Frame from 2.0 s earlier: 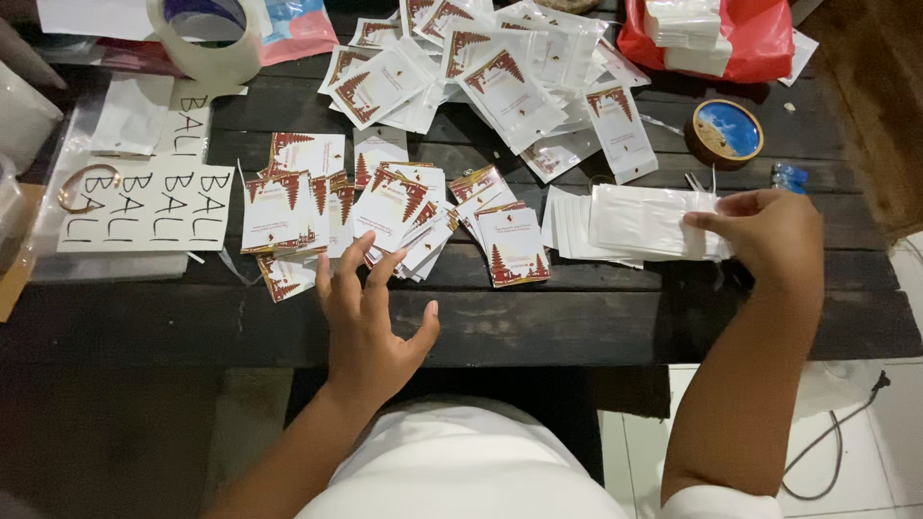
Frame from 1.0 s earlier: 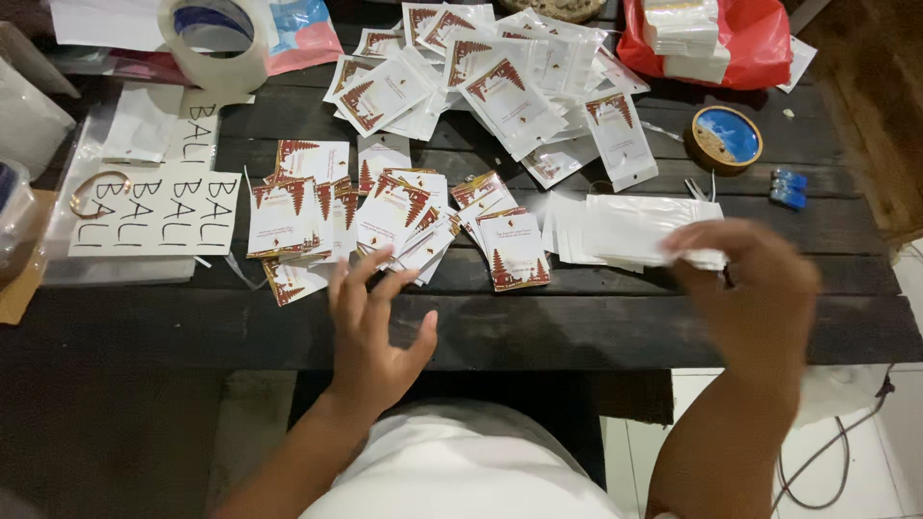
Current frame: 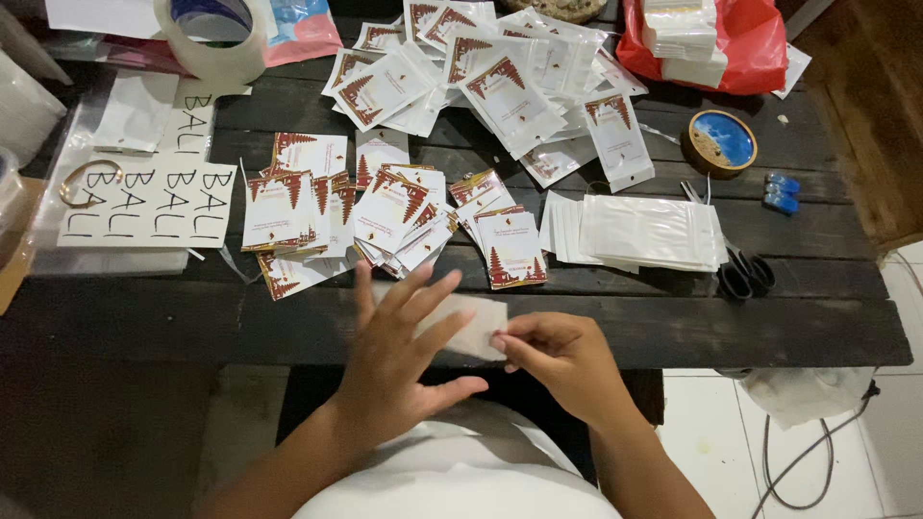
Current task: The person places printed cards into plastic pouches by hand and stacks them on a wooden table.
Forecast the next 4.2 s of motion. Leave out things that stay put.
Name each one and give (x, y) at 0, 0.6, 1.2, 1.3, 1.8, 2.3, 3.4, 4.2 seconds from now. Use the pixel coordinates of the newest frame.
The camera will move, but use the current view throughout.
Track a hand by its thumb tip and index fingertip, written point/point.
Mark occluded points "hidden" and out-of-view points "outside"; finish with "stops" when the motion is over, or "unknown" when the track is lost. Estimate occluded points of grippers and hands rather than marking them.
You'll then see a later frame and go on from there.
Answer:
white plastic zip pouch: (454, 326) (469, 316) (437, 310) (455, 313) (452, 331) (465, 333) (443, 334) (434, 347)
white card with red and gold print: (511, 249) (511, 249) (511, 249) (511, 249) (511, 249) (511, 249) (533, 241) (492, 308)
left hand: (489, 385)/(471, 314) (464, 384)/(429, 383) (446, 360)/(429, 376) (464, 372)/(438, 387) (499, 371)/(469, 283) (483, 363)/(493, 309) (484, 368)/(462, 297) (465, 381)/(459, 317)
right hand: (498, 343)/(499, 344) (458, 390)/(469, 381) (476, 360)/(483, 366) (487, 352)/(494, 361) (501, 339)/(503, 335) (480, 359)/(472, 363) (540, 282)/(552, 274) (492, 349)/(508, 300)

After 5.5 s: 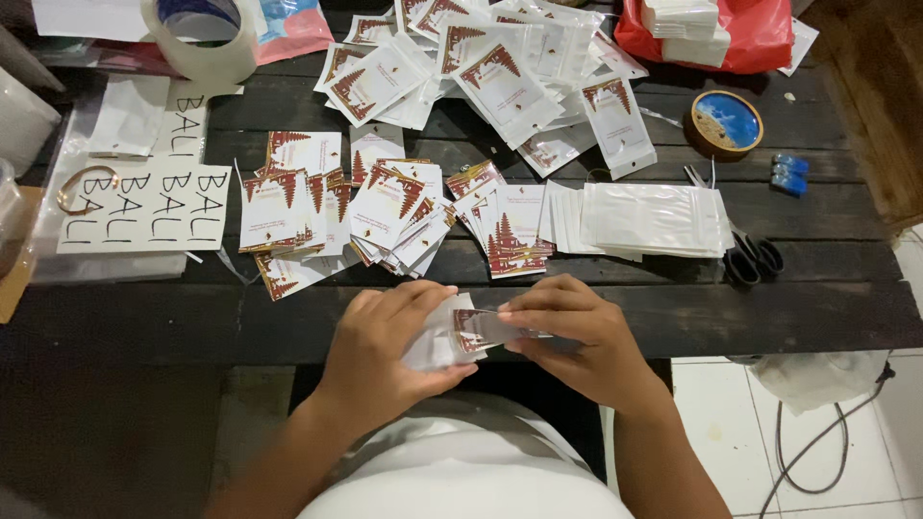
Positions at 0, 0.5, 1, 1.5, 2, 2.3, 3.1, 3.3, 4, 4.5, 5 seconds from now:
white plastic zip pouch: (433, 339) (435, 344) (437, 352) (417, 333) (434, 331) (437, 341) (452, 116) (450, 118) (436, 124) stops
white card with red and gold print: (493, 327) (495, 337) (491, 338) (472, 307) (431, 330) (430, 343) (446, 118) (444, 119) (426, 126) stops
white plastic zip pouch: (650, 218) (650, 218) (650, 218) (650, 218) (650, 218) (650, 218) (650, 218) (650, 218) (650, 218) (488, 284) (475, 301)
left hand: (476, 366)/(455, 294) (477, 374)/(459, 299) (484, 385)/(469, 309) (473, 356)/(437, 275) (474, 364)/(445, 284) (477, 363)/(461, 301) (477, 152)/(460, 75) (486, 151)/(447, 73) (498, 307)/(507, 274) (441, 284)/(460, 277) (440, 314)/(454, 309)
right hand: (509, 342)/(502, 321) (513, 351)/(502, 331) (501, 362)/(493, 330) (507, 325)/(516, 282) (484, 341)/(468, 320) (480, 346)/(448, 348) (579, 262)/(569, 245) (583, 259)/(583, 244) (610, 251)/(603, 227) (536, 284)/(536, 258) (554, 295)/(537, 278)

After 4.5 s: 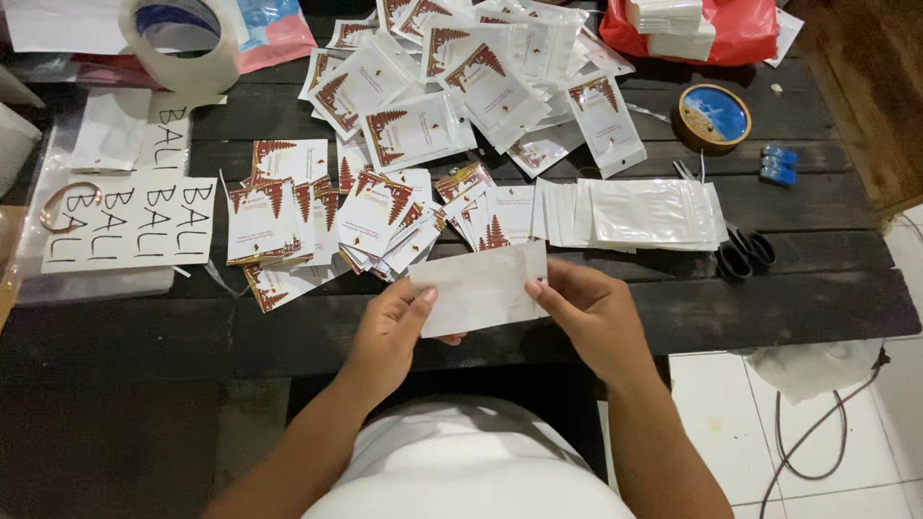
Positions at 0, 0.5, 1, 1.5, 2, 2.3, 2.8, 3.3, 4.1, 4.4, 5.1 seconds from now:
white plastic zip pouch: (479, 288) (466, 307) (448, 306) (480, 302) (469, 294) (454, 285) (454, 327) (439, 331) (450, 338) (423, 336) (407, 340)
white card with red and gold print: (508, 221) (508, 221) (508, 221) (508, 221) (508, 221) (508, 221) (508, 221) (508, 221) (477, 281) (467, 323) (505, 315)
left hand: (431, 291)/(449, 284) (429, 324)/(443, 319) (450, 359)/(438, 352) (464, 361)/(452, 365) (446, 344)/(426, 368) (460, 337)/(432, 368) (483, 355)/(467, 284) (468, 355)/(446, 295) (474, 368)/(470, 315) (450, 355)/(452, 312) (441, 380)/(428, 305)
right hand: (526, 289)/(525, 261) (545, 298)/(528, 281) (514, 331)/(512, 330) (464, 377)/(484, 368) (467, 349)/(477, 356) (484, 328)/(492, 327) (494, 328)/(494, 323) (504, 302)/(492, 285) (469, 333)/(471, 320) (469, 351)/(466, 327) (520, 344)/(508, 310)

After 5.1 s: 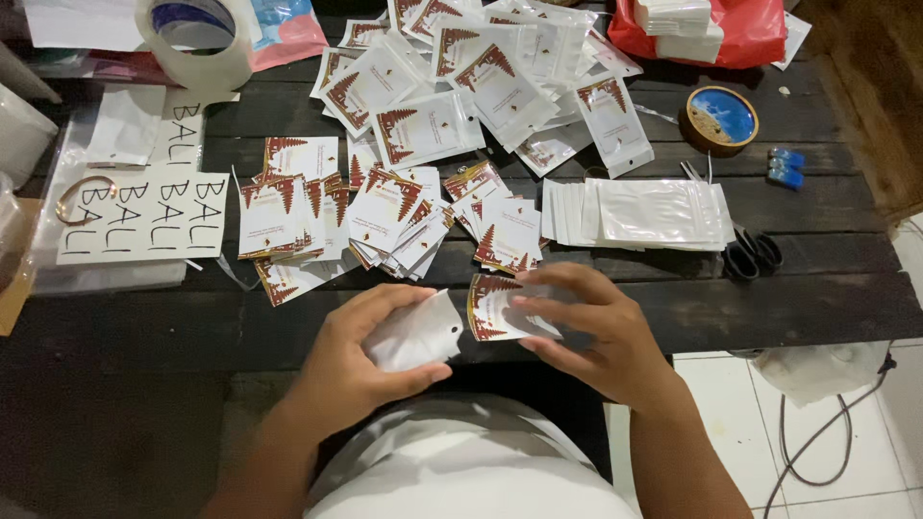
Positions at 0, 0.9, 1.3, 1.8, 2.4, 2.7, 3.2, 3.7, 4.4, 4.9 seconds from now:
white plastic zip pouch: (414, 334) (445, 353) (425, 336) (425, 337) (437, 331) (440, 338) (448, 298) (454, 125) (423, 111) (423, 111)
white card with red and gold print: (512, 308) (488, 338) (480, 312) (474, 316) (435, 330) (434, 341) (442, 299) (428, 210) (412, 109) (412, 109)
left hand: (447, 374)/(435, 300) (489, 379)/(469, 306) (476, 363)/(441, 279) (478, 362)/(445, 280) (477, 350)/(447, 285) (475, 357)/(464, 300) (480, 326)/(465, 250) (460, 149)/(460, 71) (578, 269)/(608, 231) (587, 227)/(591, 225)
right hand: (526, 339)/(515, 305) (506, 355)/(488, 329) (521, 314)/(521, 286) (515, 311)/(519, 296) (480, 345)/(466, 322) (467, 367)/(455, 343) (538, 308)/(517, 288) (587, 255)/(573, 261) (630, 252)/(637, 240) (648, 257)/(654, 259)

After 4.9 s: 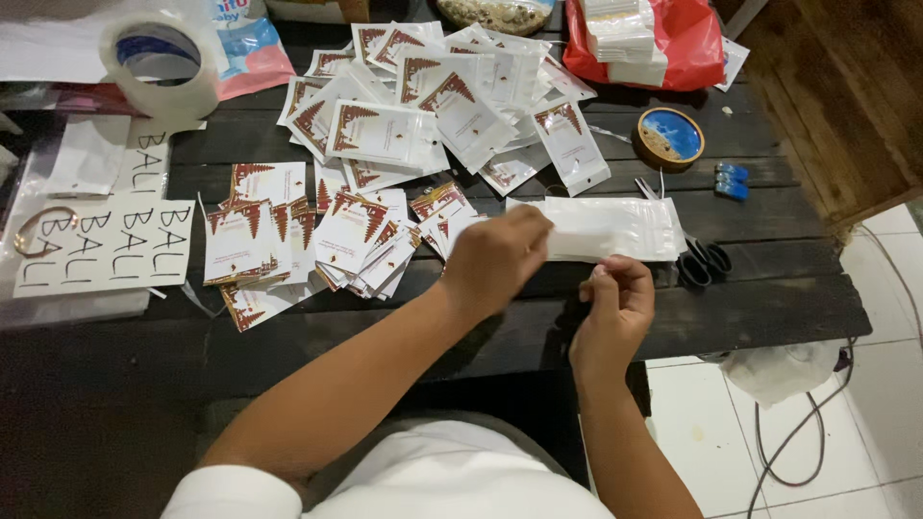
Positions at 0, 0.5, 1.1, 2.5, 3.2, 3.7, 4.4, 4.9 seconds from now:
white plastic zip pouch: (594, 231) (512, 253) (474, 260) (454, 327) (448, 367) (437, 386) (433, 381) (429, 376)
left hand: (543, 240)/(547, 238) (453, 291)/(469, 283) (470, 336)/(443, 321) (475, 352)/(462, 281) (481, 404)/(466, 306) (452, 410)/(482, 362) (446, 381)/(470, 384) (447, 385)/(456, 397)
right hand: (601, 267)/(606, 268) (562, 270)/(554, 262) (466, 325)/(470, 311) (471, 333)/(479, 325) (480, 355)/(472, 349) (457, 394)/(465, 383) (453, 380)/(458, 377) (452, 402)/(461, 409)

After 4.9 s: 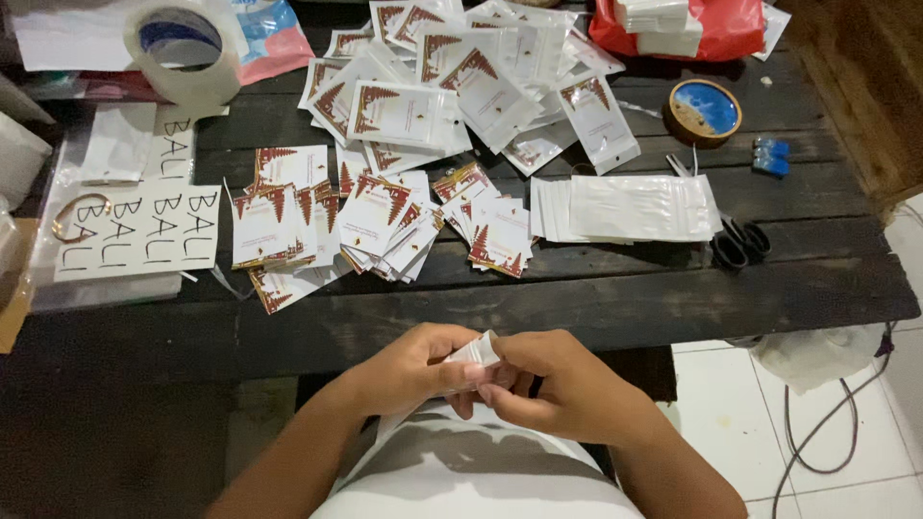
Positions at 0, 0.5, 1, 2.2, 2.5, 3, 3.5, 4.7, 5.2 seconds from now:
white plastic zip pouch: (461, 363) (446, 334) (456, 329) (436, 342) (421, 345) (424, 347) (423, 352) (436, 354) (440, 357)
white card with red and gold print: (499, 239) (499, 239) (499, 239) (490, 277) (479, 303) (482, 308) (506, 310) (509, 322) (506, 334)
left hand: (479, 372)/(486, 384) (469, 346)/(459, 279) (483, 354)/(481, 293) (474, 349)/(468, 294) (460, 348)/(455, 296) (461, 346)/(461, 300) (457, 375)/(453, 306) (471, 388)/(459, 297) (475, 390)/(467, 299)
right hand: (483, 389)/(493, 396) (496, 356)/(461, 330) (484, 360)/(464, 314) (464, 333)/(476, 322) (481, 341)/(485, 310) (476, 357)/(478, 303) (505, 351)/(499, 306) (523, 349)/(521, 315) (522, 355)/(519, 325)

